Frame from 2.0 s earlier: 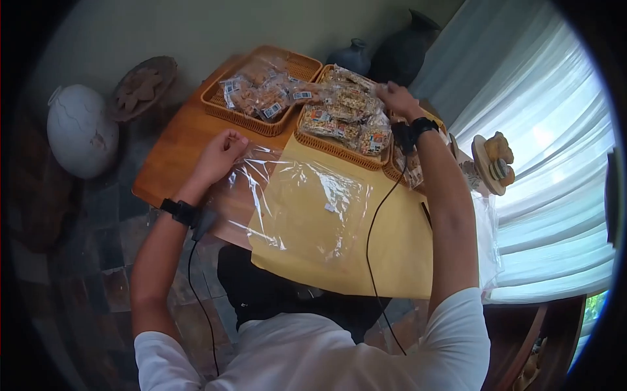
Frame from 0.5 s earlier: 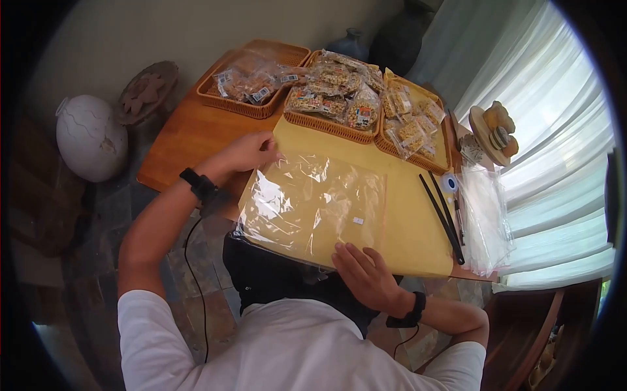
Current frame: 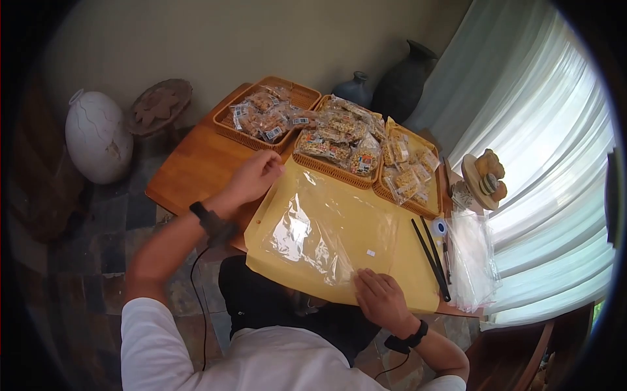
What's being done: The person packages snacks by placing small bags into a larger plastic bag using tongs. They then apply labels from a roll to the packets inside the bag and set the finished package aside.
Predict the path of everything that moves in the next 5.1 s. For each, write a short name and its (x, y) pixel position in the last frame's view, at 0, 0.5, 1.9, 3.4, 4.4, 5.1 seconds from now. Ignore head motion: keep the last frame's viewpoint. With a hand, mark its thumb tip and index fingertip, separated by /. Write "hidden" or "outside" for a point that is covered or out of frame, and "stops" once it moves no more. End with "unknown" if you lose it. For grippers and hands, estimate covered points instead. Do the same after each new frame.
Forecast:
left hand: (283, 172)/(280, 162) (274, 225)/(274, 194) (337, 264)/(358, 229) (337, 265)/(359, 238) stops
right hand: (361, 297)/(359, 278) (359, 284)/(365, 254) (366, 255)/(365, 251) (367, 252)/(369, 247) stops

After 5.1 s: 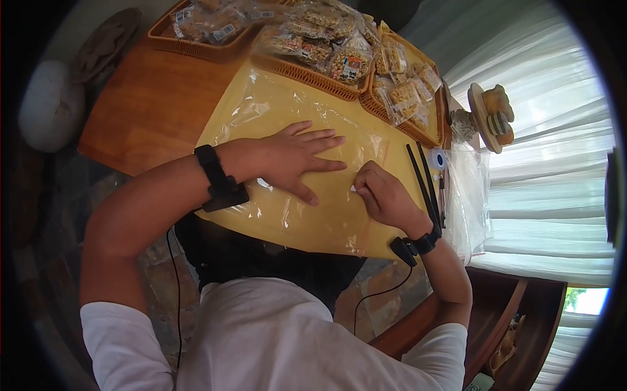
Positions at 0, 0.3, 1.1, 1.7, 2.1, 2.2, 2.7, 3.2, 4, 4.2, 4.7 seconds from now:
large clear plastic bag: (306, 161) (306, 161) (307, 165) (308, 169) (313, 159) (318, 160) (306, 162) (301, 163) (285, 142) (287, 144) (277, 137)
small white label: (353, 189) hidden hidden hidden (436, 177) stops
right hand: (359, 189)/(361, 186) (366, 189)/(368, 185) (444, 181)/(445, 179) (438, 177)/(441, 176) (385, 188)/(384, 189) (383, 183)/(385, 181) (334, 215)/(350, 171) (309, 246)/(307, 236) (408, 195)/(429, 172) (426, 210)/(441, 195) (377, 179)/(379, 169)

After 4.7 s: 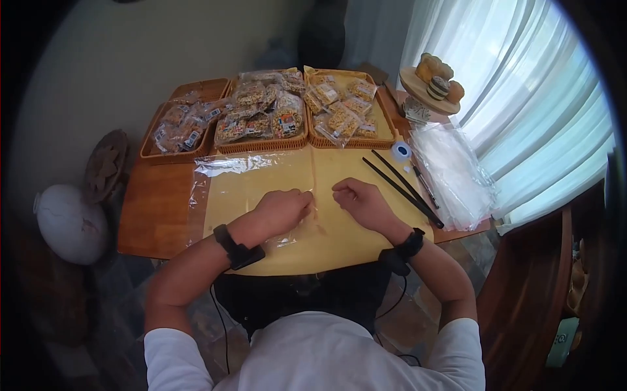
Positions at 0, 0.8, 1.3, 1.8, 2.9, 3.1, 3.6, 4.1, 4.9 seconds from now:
large clear plastic bag: (255, 198) (269, 196) (266, 204) (259, 202) (262, 200) (262, 201) (259, 200) (265, 202) (265, 210)
black tongs: (405, 189) (405, 189) (405, 189) (393, 178) (394, 155) (386, 153) (404, 183) (368, 215) (354, 214)
small yellow snack packet: (341, 124) (341, 124) (341, 124) (341, 124) (331, 127) (328, 126) (351, 149) (313, 202) (282, 218)
left hand: (308, 213)/(302, 205) (300, 204)/(290, 207) (311, 245)/(306, 221) (298, 238)/(285, 227) (313, 234)/(306, 223) (312, 234)/(303, 225) (312, 230)/(302, 223) (322, 230)/(312, 226) (223, 200)/(216, 173)
right hand: (337, 196)/(339, 188) (318, 179)/(324, 174) (283, 176)/(276, 184) (391, 194)/(399, 176) (399, 156)/(400, 168) (390, 155)/(392, 166) (412, 188)/(409, 198) (388, 224)/(386, 228) (376, 223)/(369, 208)

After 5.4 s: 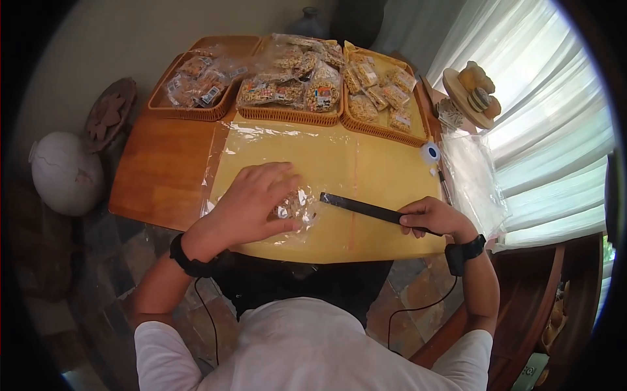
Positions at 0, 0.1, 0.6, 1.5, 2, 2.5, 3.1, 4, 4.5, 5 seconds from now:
large clear plastic bag: (282, 186) (280, 186) (278, 183) (312, 180) (315, 184) (310, 180) (317, 180) (311, 180) stops
black tongs: (377, 212) (378, 217) (365, 220) (399, 205) (360, 206) (358, 209) (423, 206) (442, 145) (438, 219) (428, 240)
small yellow snack packet: (292, 204) (289, 205) (276, 208) (326, 197) (282, 208) (278, 206) (273, 207) stops
small yellow snack packet: hidden hidden hidden (394, 96) (394, 96) (394, 96) (394, 96) (403, 104) (394, 178) (380, 202)
left hand: (299, 230)/(303, 181) (325, 226)/(310, 196) (340, 233)/(335, 232) (303, 214)/(302, 169) (266, 166)/(268, 132) (280, 223)/(291, 168) (262, 199)/(265, 155) (241, 177)/(244, 132) (242, 180)/(246, 135) unknown
right hand: (402, 221)/(395, 220) (397, 223)/(392, 227) (388, 227)/(385, 228) (420, 212)/(416, 213) (390, 210)/(386, 208) (387, 213)/(382, 211) (446, 215)/(443, 217) (449, 152)/(449, 164) (449, 230)/(449, 241) (441, 254)/(440, 261)

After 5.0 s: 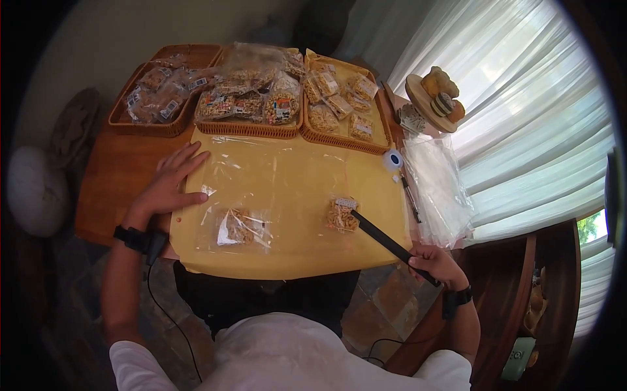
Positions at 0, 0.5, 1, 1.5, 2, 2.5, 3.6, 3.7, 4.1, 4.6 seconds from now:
large clear plastic bag: (273, 197) (270, 196) (271, 196) (271, 195) (272, 195) (272, 195) (262, 195) stops
black tongs: (395, 247) (396, 242) (380, 236) (393, 206) (387, 215) (366, 214) (342, 212) (340, 209) (337, 210) (331, 203)
small yellow snack packet: (343, 214) (346, 204) (325, 194) (321, 190) (319, 198) (294, 198) (270, 197) (269, 194) (269, 184) (235, 185)
right hand: (409, 259)/(409, 267) (411, 253)/(410, 261) (392, 251)/(390, 259) (410, 219)/(413, 227) (407, 222)/(402, 225) (388, 225)/(386, 226) (363, 222)/(366, 227) (360, 220)/(363, 226) (353, 219)/(359, 229) (357, 224)/(359, 219)

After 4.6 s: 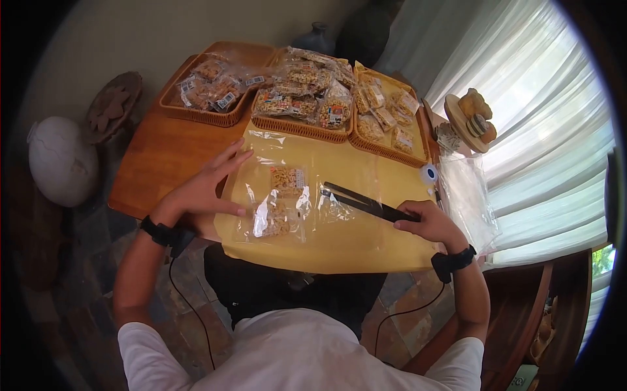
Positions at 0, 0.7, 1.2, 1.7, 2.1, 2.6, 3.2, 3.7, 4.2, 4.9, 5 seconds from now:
black tongs: (372, 206) (363, 200) (344, 194) (334, 176) (354, 190) (399, 210) (413, 155) (422, 199) (426, 219) (424, 264) (421, 264)
small yellow snack packet: (288, 179) (288, 179) (273, 177) (266, 174) (263, 179) (266, 184) stops
small yellow snack packet: (384, 118) (384, 118) (384, 118) (384, 118) (384, 118) (384, 118) (382, 118) (376, 160) (379, 178) (385, 216) (381, 214)
left hand: (241, 223)/(248, 154) (228, 236)/(240, 161) unknown
right hand: (394, 228)/(396, 224) (391, 223)/(393, 206) (371, 214)/(373, 197) (361, 199)/(364, 183) (375, 213)/(378, 197) (422, 231)/(423, 227) (421, 162)/(416, 174) (434, 214)/(430, 223) (437, 235)/(432, 243) (438, 282)/(432, 286) (435, 281)/(429, 287)

